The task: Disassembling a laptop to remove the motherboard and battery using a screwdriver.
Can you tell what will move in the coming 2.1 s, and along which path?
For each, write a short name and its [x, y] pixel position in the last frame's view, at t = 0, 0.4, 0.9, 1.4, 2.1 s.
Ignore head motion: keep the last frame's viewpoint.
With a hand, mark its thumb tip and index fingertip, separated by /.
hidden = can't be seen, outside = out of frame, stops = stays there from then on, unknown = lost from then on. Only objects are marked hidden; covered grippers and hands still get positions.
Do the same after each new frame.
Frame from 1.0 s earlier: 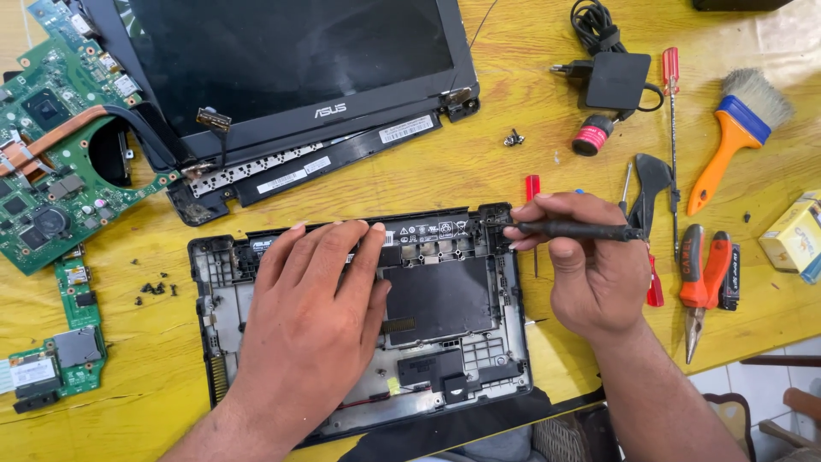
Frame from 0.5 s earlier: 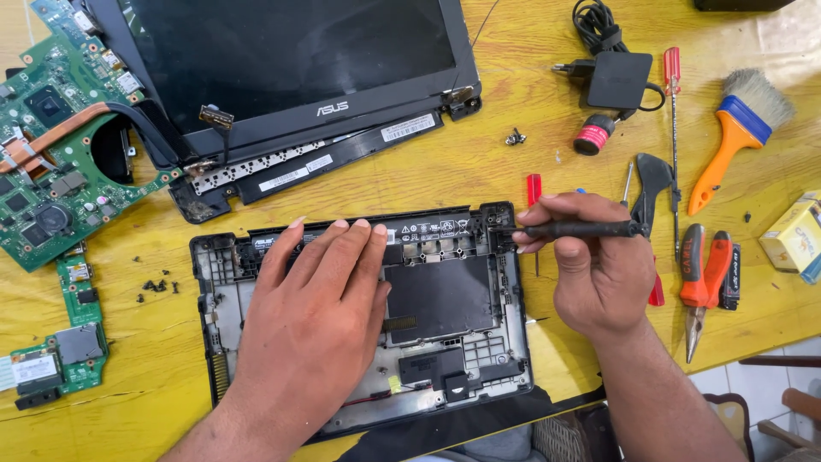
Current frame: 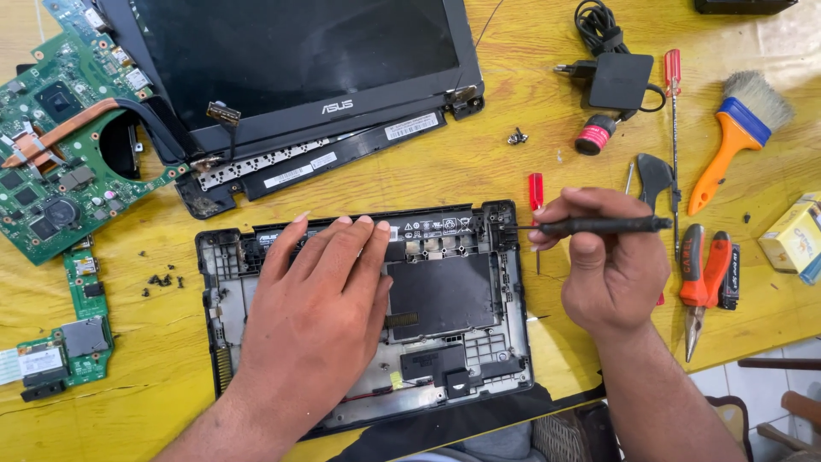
left hand: [385, 282]/[384, 230] [383, 281]/[382, 234] [383, 280]/[383, 235] [365, 267]/[367, 234] [318, 279]/[315, 254]
right hand: [583, 238]/[576, 199] [564, 228]/[604, 185] [556, 213]/[679, 157] [555, 215]/[681, 163] [564, 213]/[654, 171]

